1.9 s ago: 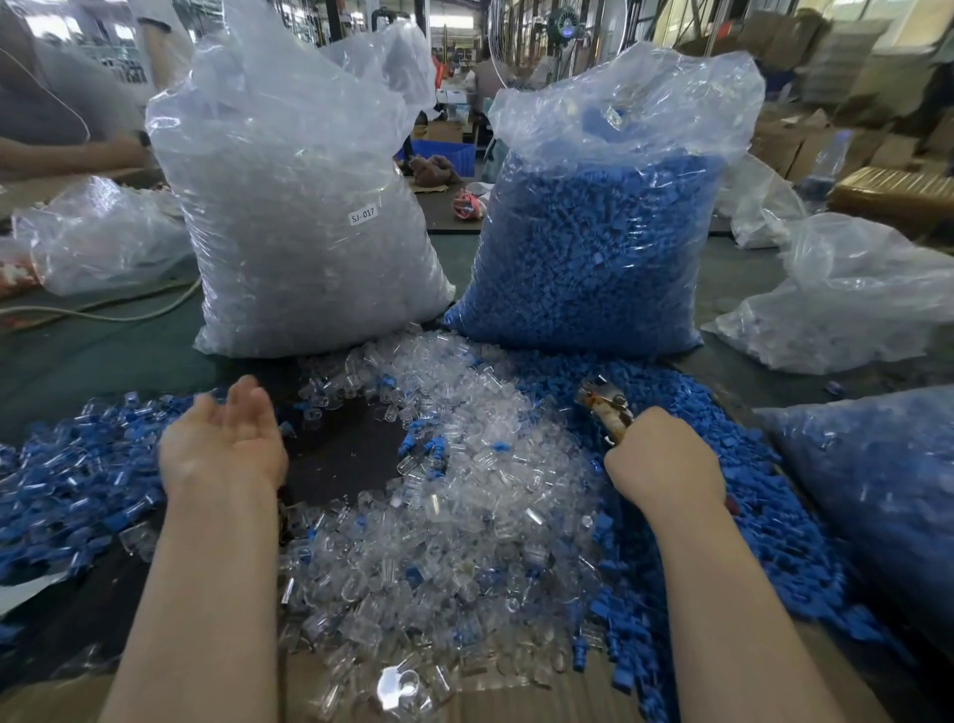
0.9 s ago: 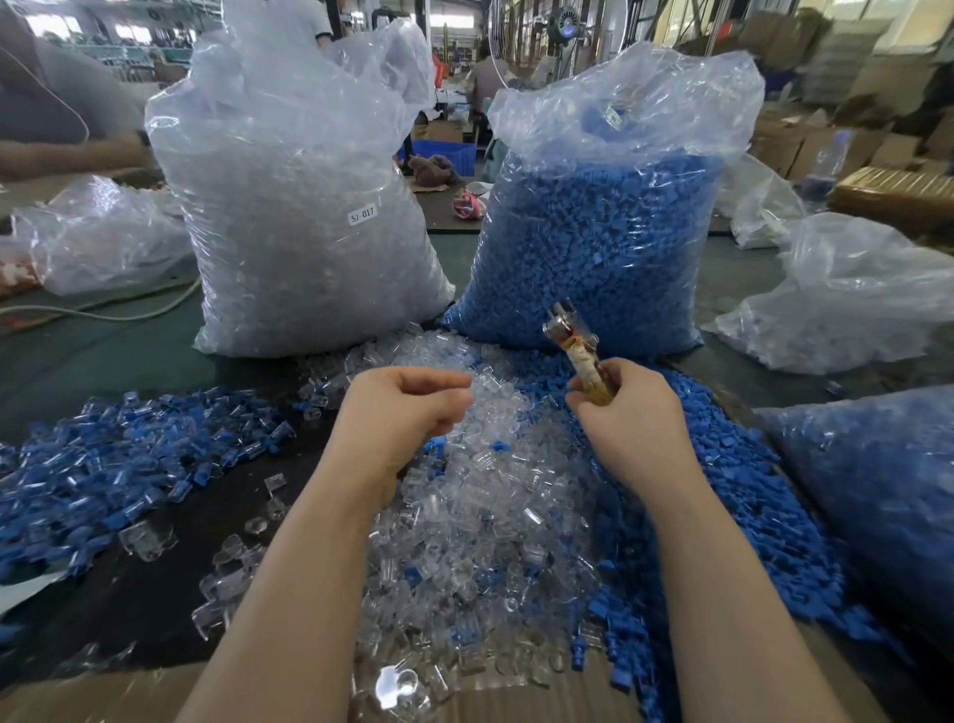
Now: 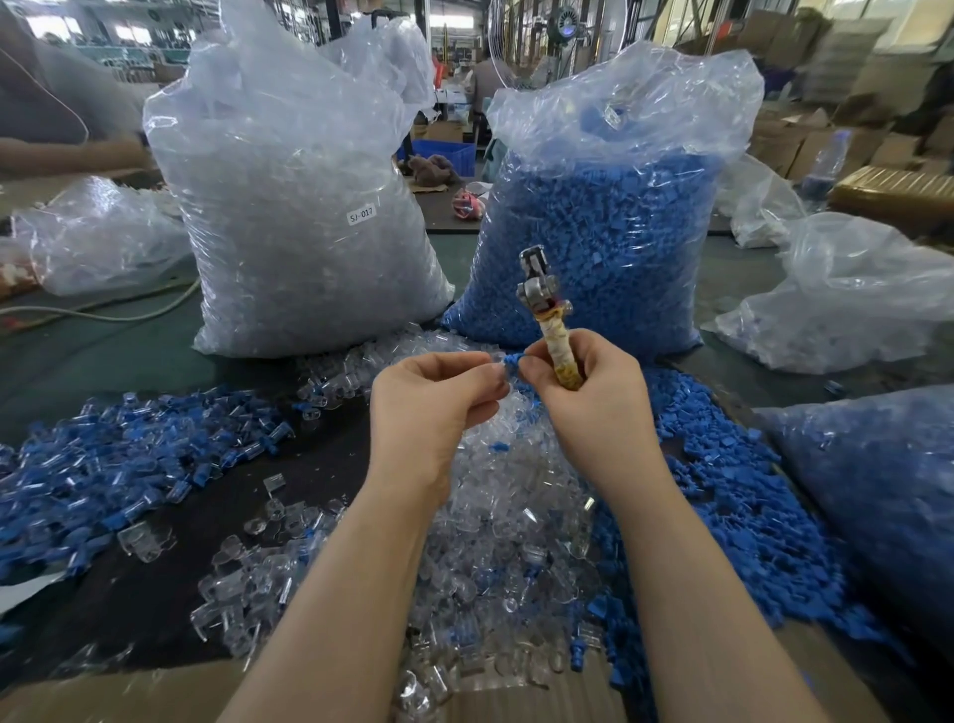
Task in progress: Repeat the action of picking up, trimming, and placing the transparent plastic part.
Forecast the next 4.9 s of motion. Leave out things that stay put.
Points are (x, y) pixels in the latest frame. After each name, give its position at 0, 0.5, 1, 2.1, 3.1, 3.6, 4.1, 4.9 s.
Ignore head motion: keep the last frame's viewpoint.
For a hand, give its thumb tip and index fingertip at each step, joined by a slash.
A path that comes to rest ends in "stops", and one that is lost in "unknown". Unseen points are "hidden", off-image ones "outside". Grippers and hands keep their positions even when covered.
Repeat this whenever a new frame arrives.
metal cutting pliers with taped handle: (553, 328) (549, 328) (550, 371) (542, 387) (535, 392) (593, 395) (604, 420) (601, 379)
small clear plastic part: (498, 368) (504, 359) (491, 354) (487, 346) (478, 351) (291, 364) hidden hidden
small blue plastic insert: (513, 361) (515, 355) (497, 348) (490, 340) (481, 345) (287, 360) hidden hidden
left hand: (501, 369)/(492, 364) (518, 367)/(512, 355) (494, 357)/(492, 353) (484, 351)/(487, 345) (477, 356)/(477, 353) (296, 358)/(296, 358) (258, 370)/(268, 364) (465, 418)/(467, 402)
right hand: (521, 355)/(530, 365) (521, 361)/(521, 362) (532, 414)/(526, 407) (542, 440)/(526, 421) (549, 441)/(531, 438) (600, 423)/(608, 426) (618, 453)/(626, 446) (599, 401)/(611, 405)

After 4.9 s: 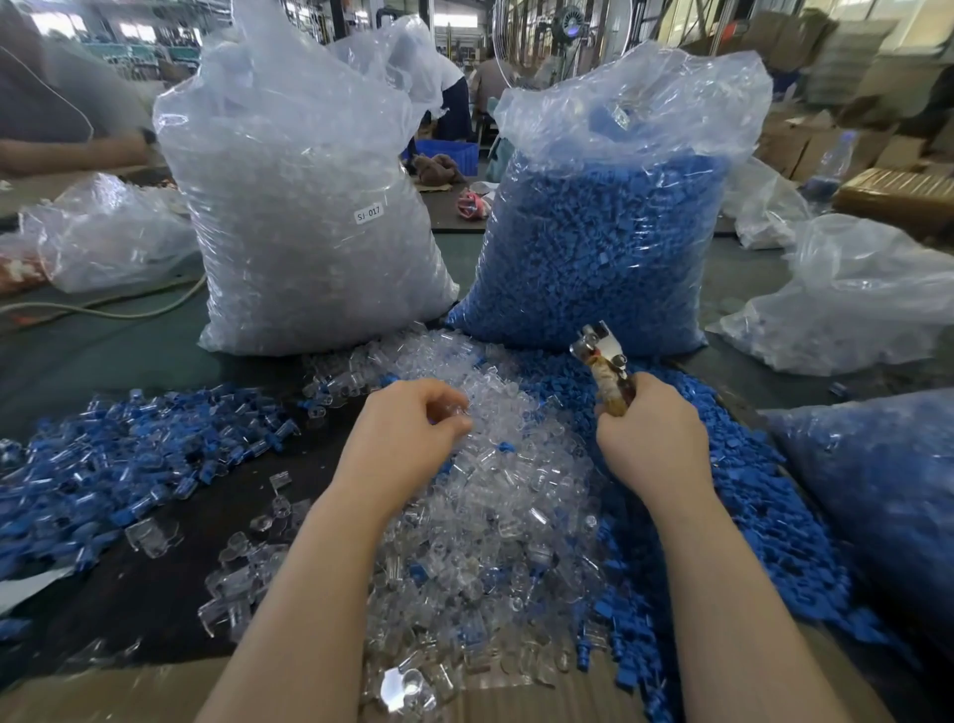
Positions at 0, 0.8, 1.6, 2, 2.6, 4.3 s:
metal cutting pliers with taped handle: (608, 380) (572, 339) (562, 342) (556, 345) (549, 392) (610, 425)
small clear plastic part: (461, 413) (501, 365) (511, 363) (511, 362) (499, 358) hidden
small blue plastic insert: hidden (521, 365) (521, 358) (517, 360) (502, 352) hidden
left hand: (472, 418)/(474, 402) (506, 377)/(498, 353) (522, 365)/(516, 356) (519, 363)/(517, 355) (494, 360)/(499, 351) (270, 366)/(273, 363)
right hand: (606, 402)/(617, 406) (529, 365)/(539, 373) (528, 362)/(535, 371) (527, 372)/(520, 372) (532, 432)/(528, 421) (613, 451)/(631, 442)

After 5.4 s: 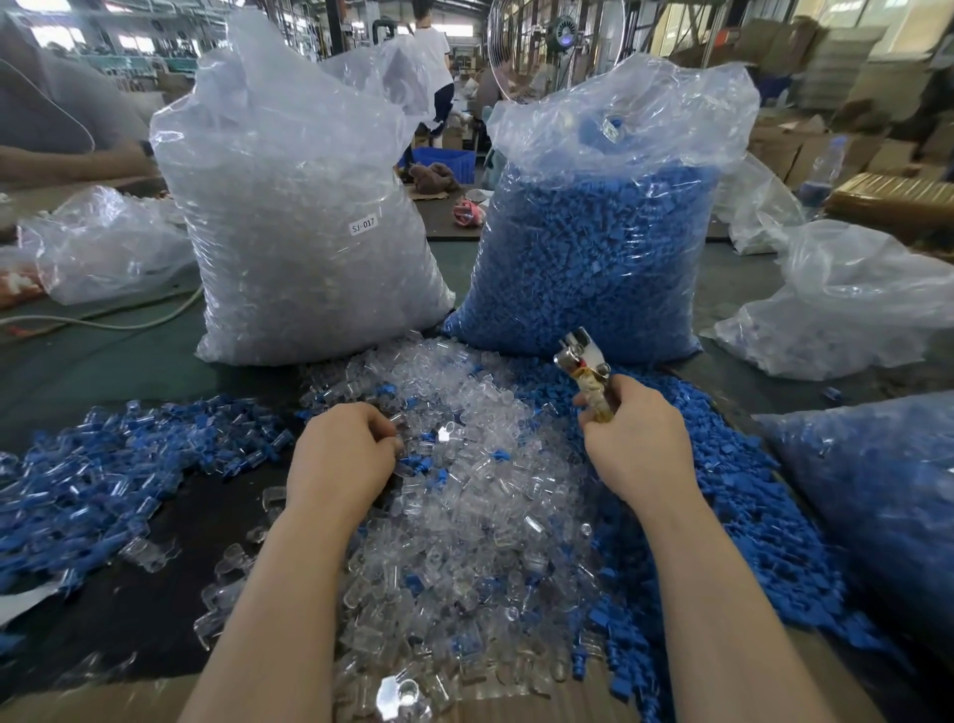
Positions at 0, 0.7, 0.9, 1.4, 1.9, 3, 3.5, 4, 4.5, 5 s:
metal cutting pliers with taped handle: (593, 389) (572, 368) (564, 357) (559, 352) (553, 353) (542, 397) (599, 415) (597, 430) (600, 427) (602, 403)
small clear plastic part: hidden (444, 394) (487, 381) (505, 376) (504, 375) (491, 356) hidden hidden hidden hidden
small blue plastic insert: hidden hidden (524, 381) (517, 373) (510, 372) (494, 349) hidden hidden hidden hidden
left hand: (395, 431)/(394, 430) (445, 395)/(436, 399) (487, 388)/(477, 378) (514, 384)/(509, 381) (517, 379)/(512, 381) (486, 361)/(490, 361) unknown
right hand: (594, 409)/(585, 403) (548, 389)/(550, 388) (530, 378)/(537, 381) (526, 370)/(533, 372) (524, 381)/(518, 376) (539, 431)/(525, 434) (603, 439)/(613, 441) (603, 454)/(615, 449) (612, 458)/(619, 456) (603, 427)/(617, 427)

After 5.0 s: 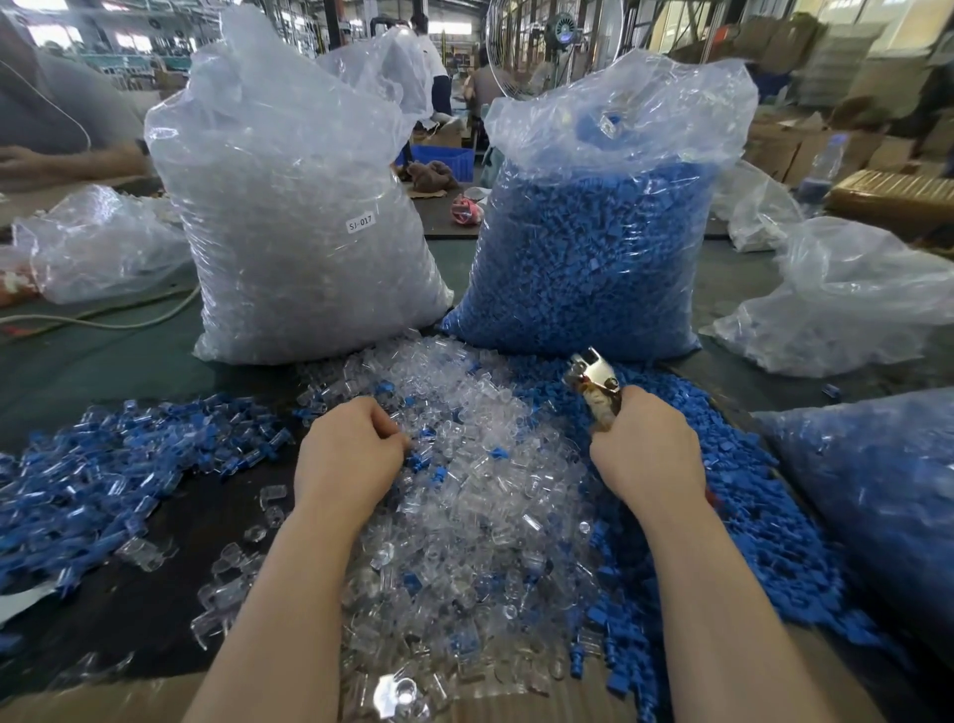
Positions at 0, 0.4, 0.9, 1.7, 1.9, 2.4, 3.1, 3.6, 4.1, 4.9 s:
metal cutting pliers with taped handle: (601, 401) (595, 360) (572, 346) (569, 344) (565, 356) (543, 392) (540, 396) (594, 400) (601, 428) (597, 429)
small clear plastic part: hidden (476, 377) (506, 370) (513, 377) (508, 377) (491, 359) (490, 359) (286, 369) hidden hidden
small blue plastic insert: hidden hidden (521, 378) (520, 375) (514, 372) (496, 355) (493, 353) (282, 366) hidden hidden
left hand: (404, 430)/(395, 436) (478, 381)/(468, 377) (505, 376)/(497, 370) (518, 382)/(515, 377) (506, 377)/(502, 374) (487, 364)/(489, 358) (487, 366)/(488, 358) (299, 367)/(298, 358) (265, 383)/(272, 376) (419, 464)/(417, 471)
right hand: (602, 424)/(616, 425) (558, 384)/(565, 374) (523, 382)/(535, 366) (530, 373)/(533, 364) (530, 387)/(531, 380) (516, 427)/(515, 416) (536, 432)/(521, 429) (595, 425)/(605, 425) (608, 451)/(619, 445) (608, 460)/(616, 458)

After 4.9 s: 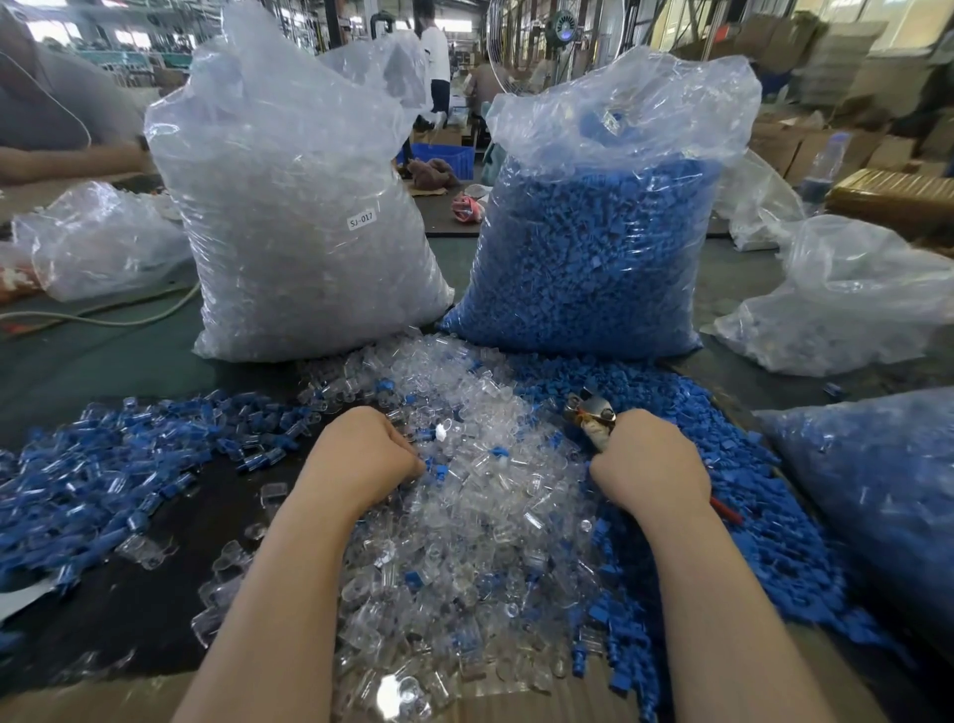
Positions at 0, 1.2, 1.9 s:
metal cutting pliers with taped handle: (598, 428) (581, 415) (595, 432)
left hand: (420, 462)/(418, 470) (471, 419)/(475, 425) (474, 425)/(472, 433)
right hand: (609, 459)/(617, 456) (584, 432)/(594, 426) (582, 444)/(619, 434)

